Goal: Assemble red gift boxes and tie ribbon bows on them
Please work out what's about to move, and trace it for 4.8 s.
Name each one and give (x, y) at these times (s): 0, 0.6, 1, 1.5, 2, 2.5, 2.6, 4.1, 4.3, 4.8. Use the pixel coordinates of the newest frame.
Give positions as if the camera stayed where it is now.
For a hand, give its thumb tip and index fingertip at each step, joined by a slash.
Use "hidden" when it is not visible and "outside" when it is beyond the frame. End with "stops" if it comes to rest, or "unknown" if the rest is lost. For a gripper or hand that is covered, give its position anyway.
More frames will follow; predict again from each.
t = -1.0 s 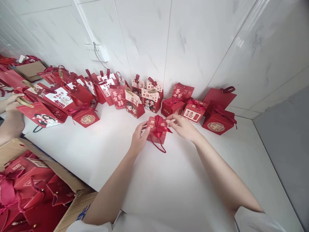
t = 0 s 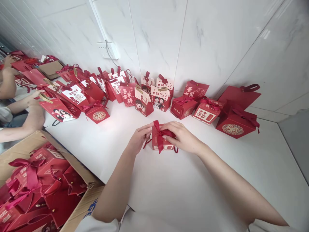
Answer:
left hand: (152, 128)/(156, 129) (156, 131)/(161, 123) (155, 131)/(154, 120) (151, 128)/(153, 130) (149, 128)/(153, 126) (148, 130)/(147, 133) (151, 129)/(147, 133) (150, 122)/(148, 130) (149, 123)/(144, 130) (155, 123)/(150, 120)
right hand: (165, 136)/(161, 132) (167, 134)/(161, 129) (165, 133)/(161, 128) (165, 133)/(160, 128) (165, 134)/(159, 129) (166, 134)/(160, 129) (166, 134)/(160, 129) (166, 133)/(160, 127) (166, 133)/(160, 127) (172, 127)/(173, 127)

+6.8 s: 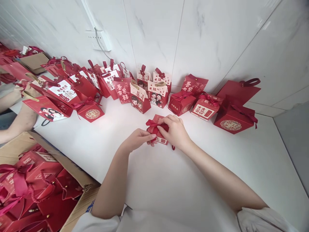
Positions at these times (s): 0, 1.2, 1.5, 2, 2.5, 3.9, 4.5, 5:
red gift box with ribbon bow and cord handles: (160, 130) (161, 132) (161, 133) (161, 130) (160, 129) (160, 123) (158, 122) (164, 117)
left hand: (157, 136)/(156, 145) (151, 129)/(152, 127) (151, 128)/(148, 132) (152, 125)/(145, 131) (151, 125)/(145, 131) (151, 123)/(151, 120) (149, 123)/(150, 116) (154, 125)/(152, 110)
right hand: (159, 126)/(159, 125) (170, 119)/(176, 125) (167, 123)/(175, 131) (171, 121)/(177, 127) (171, 121)/(177, 127) (167, 128)/(165, 111) (167, 128)/(165, 111) (176, 115)/(167, 117)

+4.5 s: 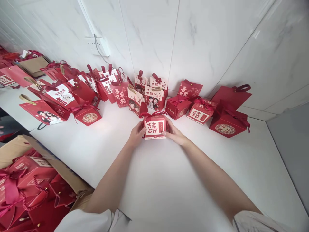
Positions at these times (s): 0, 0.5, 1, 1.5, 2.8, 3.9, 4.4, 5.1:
red gift box with ribbon bow and cord handles: (155, 126) (161, 121) (169, 132) (194, 133) (198, 136) (202, 135) stops
left hand: (145, 127)/(148, 120) (150, 129)/(149, 115) (157, 134)/(154, 118) (182, 135)/(181, 122) (187, 139)/(187, 119) (194, 145)/(188, 124) (190, 142)/(190, 126) (181, 131)/(193, 133)
right hand: (163, 132)/(162, 115) (172, 119)/(164, 121) unknown

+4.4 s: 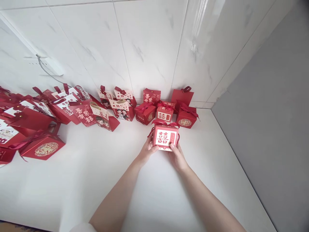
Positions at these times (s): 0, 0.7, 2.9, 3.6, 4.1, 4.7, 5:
red gift box with ribbon bow and cord handles: (166, 137) (167, 136) (172, 139) (173, 140) (172, 140) (167, 141) (163, 140)
left hand: (158, 146)/(157, 131) (149, 138)/(161, 137) (157, 145)/(157, 143) (157, 143)/(156, 144) (157, 143)/(156, 144) (149, 138)/(159, 141) (149, 136)/(160, 138)
right hand: (170, 142)/(169, 132) (176, 138)/(176, 130) (177, 141)/(175, 147) (179, 139)/(171, 139) (179, 140)/(173, 139) (181, 140)/(175, 138) (177, 143)/(184, 138)

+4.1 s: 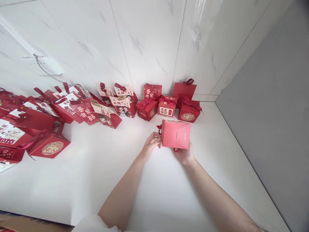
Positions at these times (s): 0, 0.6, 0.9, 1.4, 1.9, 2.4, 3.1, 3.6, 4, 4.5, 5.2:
red gift box with ribbon bow and cord handles: (175, 135) (170, 135) (167, 135) (148, 127) (163, 132) (165, 136) (162, 137) (161, 136) (160, 139) (167, 155) (150, 146)
left hand: (161, 138)/(159, 139) (152, 133)/(163, 136) (152, 131)/(163, 133) (141, 129)/(155, 126) (153, 138)/(156, 129) (141, 132)/(150, 126) (129, 130)/(130, 131) (126, 129)/(128, 128) (144, 131)/(144, 122) (167, 138)/(165, 140) (153, 129)/(149, 127)
right hand: (182, 134)/(176, 134) (185, 134)/(178, 132) (181, 137)/(187, 132) (169, 140)/(163, 137) (167, 141)/(164, 142) (183, 132)/(182, 126) (198, 135)/(199, 131) (197, 133)/(196, 130) (180, 130)/(182, 119) (170, 141)/(162, 131) (193, 134)/(188, 126)

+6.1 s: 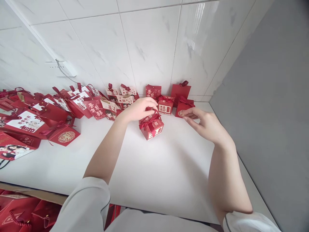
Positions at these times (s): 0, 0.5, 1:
red gift box with ribbon bow and cord handles: (152, 126) (157, 130) (161, 134)
left hand: (153, 113)/(158, 114) (140, 131)/(146, 128) (161, 139)/(156, 130)
right hand: (187, 119)/(183, 117) (173, 124)/(171, 125) (171, 124)/(171, 124)

